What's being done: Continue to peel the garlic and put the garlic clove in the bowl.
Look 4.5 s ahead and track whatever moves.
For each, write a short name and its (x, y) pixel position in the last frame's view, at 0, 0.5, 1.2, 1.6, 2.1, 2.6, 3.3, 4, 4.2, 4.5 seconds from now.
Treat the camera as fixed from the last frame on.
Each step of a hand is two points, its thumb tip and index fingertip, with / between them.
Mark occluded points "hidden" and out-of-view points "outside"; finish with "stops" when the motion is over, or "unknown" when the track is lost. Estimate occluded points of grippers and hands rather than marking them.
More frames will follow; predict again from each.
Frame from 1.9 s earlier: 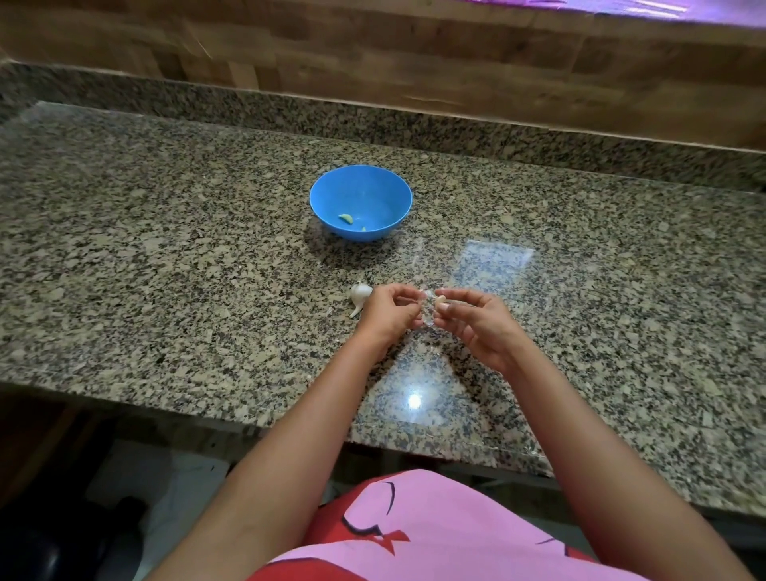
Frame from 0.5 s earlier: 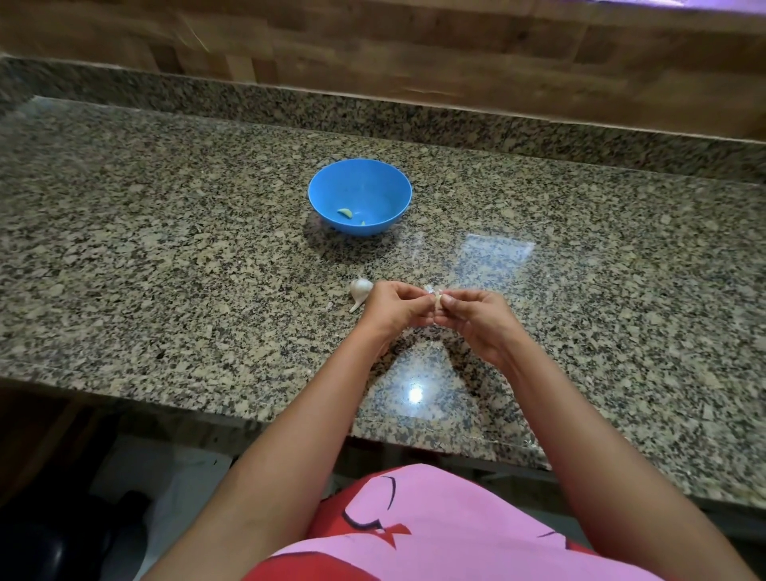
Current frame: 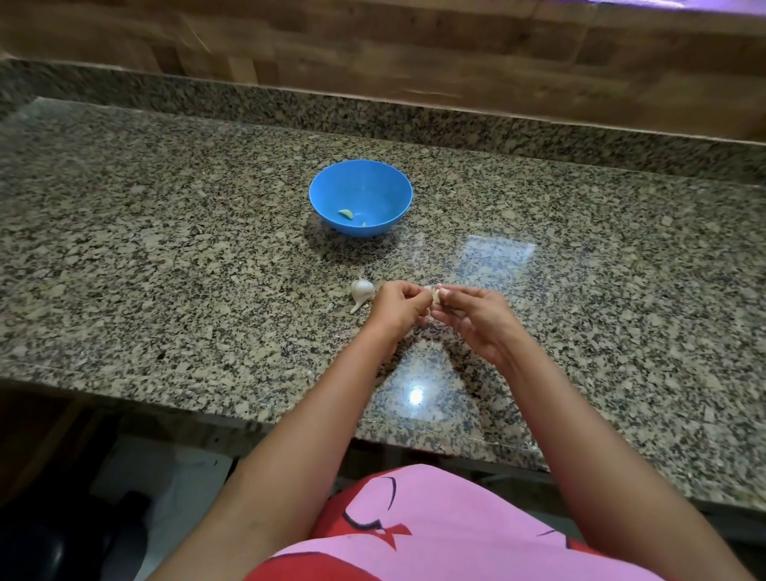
pale garlic clove: (437, 297) (438, 302) (437, 302) (436, 297) (443, 302) (437, 300) (380, 285) (329, 271) stops
left hand: (431, 295)/(432, 304) (435, 300)/(434, 298) (434, 303)/(434, 302) (429, 297)/(429, 301) (417, 312)/(414, 310) (436, 298)/(426, 277) (317, 285)/(315, 275) (312, 299)/(307, 282) (336, 303)/(326, 289) (334, 308)/(337, 311)
right hand: (440, 297)/(434, 293) (441, 300)/(438, 295) (441, 301)/(439, 300) (443, 301)/(438, 295) (443, 303)/(437, 294) (451, 280)/(436, 289) (342, 265)/(340, 242) (336, 264)/(324, 243) (358, 265)/(350, 251) (401, 275)/(397, 273)

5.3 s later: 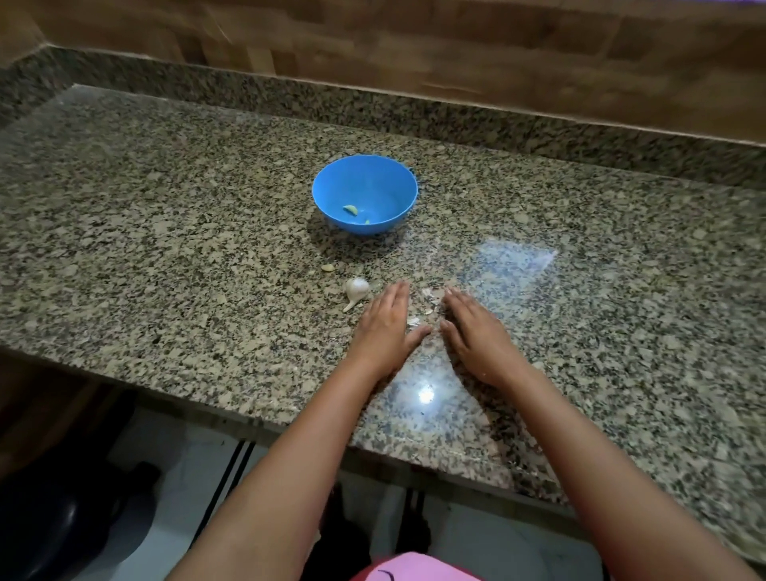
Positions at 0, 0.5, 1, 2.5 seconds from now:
papery garlic skins: (421, 309) (421, 309) (397, 326) hidden
left hand: (433, 324)/(405, 276) (414, 300)/(409, 278) (379, 309)/(379, 292) (432, 384)/(442, 382)
right hand: (438, 321)/(444, 287) (433, 347)/(474, 296) (404, 338)/(397, 306) (484, 393)/(485, 386)

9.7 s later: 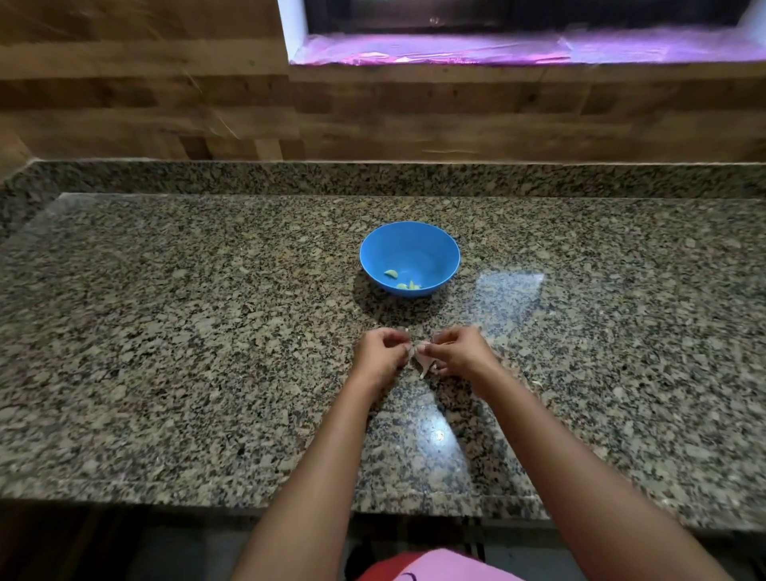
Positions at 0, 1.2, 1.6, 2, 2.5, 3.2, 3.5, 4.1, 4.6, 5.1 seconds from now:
white garlic bulb: (425, 356) (433, 335) (433, 333) (432, 336) (433, 333) (436, 339) (433, 341) (412, 341) hidden hidden
small unpeeled garlic clove: hidden hidden hidden hidden hidden (454, 333) (446, 338) (431, 346) (431, 343) (454, 339)
left hand: (410, 349)/(411, 342) (429, 337)/(430, 323) (431, 334)/(428, 324) (426, 333)/(430, 322) (431, 333)/(431, 316) (439, 338)/(439, 325) (432, 335)/(434, 331) (420, 331)/(407, 329) (406, 331)/(396, 323) (442, 343)/(440, 325)
right hand: (417, 347)/(428, 347) (441, 339)/(437, 330) (433, 340)/(429, 330) (439, 338)/(434, 337) (433, 331)/(428, 332) (444, 340)/(442, 336) (441, 336)/(435, 337) (447, 340)/(450, 342) (434, 344)/(429, 340) (456, 334)/(455, 339)

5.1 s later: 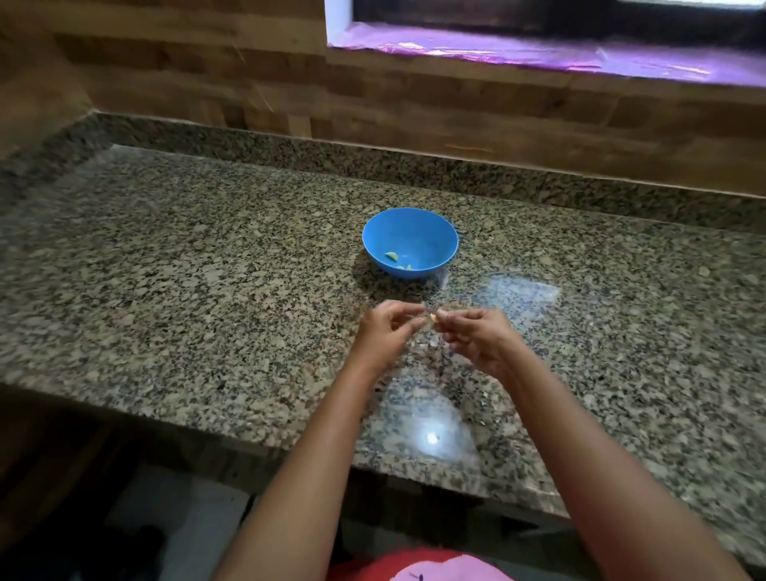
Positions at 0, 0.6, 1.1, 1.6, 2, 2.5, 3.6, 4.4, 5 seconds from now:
small unpeeled garlic clove: (433, 319) (481, 340) (482, 360) (480, 363) (478, 366) (479, 338) (476, 331) (465, 332) (465, 333)
left hand: (421, 320)/(423, 305) (471, 331)/(476, 325) (449, 354)/(440, 325) (448, 354)/(439, 325) (447, 355)/(444, 327) (474, 341)/(472, 338) (463, 343)/(461, 345) (465, 337)/(463, 337) (462, 330)/(455, 333)
right hand: (436, 315)/(435, 319) (475, 341)/(479, 340) (474, 355)/(482, 360) (480, 360)/(477, 360) (477, 365)/(479, 366) (482, 343)/(473, 336) (478, 328)/(474, 329) (465, 335)/(463, 333) (464, 339)/(461, 334)

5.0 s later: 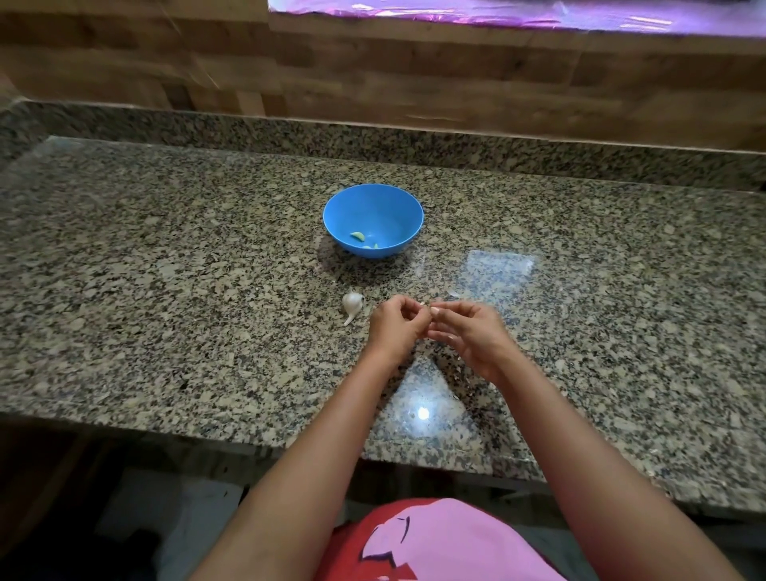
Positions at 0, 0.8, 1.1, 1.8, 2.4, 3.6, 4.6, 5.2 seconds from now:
small unpeeled garlic clove: (432, 309) (434, 318) (436, 316) (440, 309) (440, 314) (449, 319) (451, 318) (444, 321)
left hand: (429, 306)/(423, 310) (436, 321)/(434, 319) (436, 320)/(434, 318) (440, 310)/(437, 307) (439, 315)/(439, 315) (437, 320)/(442, 316) (438, 324)/(434, 316) (445, 316)/(444, 312)
right hand: (432, 315)/(428, 310) (439, 319)/(438, 316) (439, 318)/(437, 312) (439, 315)/(440, 310) (442, 319)/(440, 311) (455, 322)/(448, 314) (455, 320)/(448, 312) (448, 318)/(445, 316)

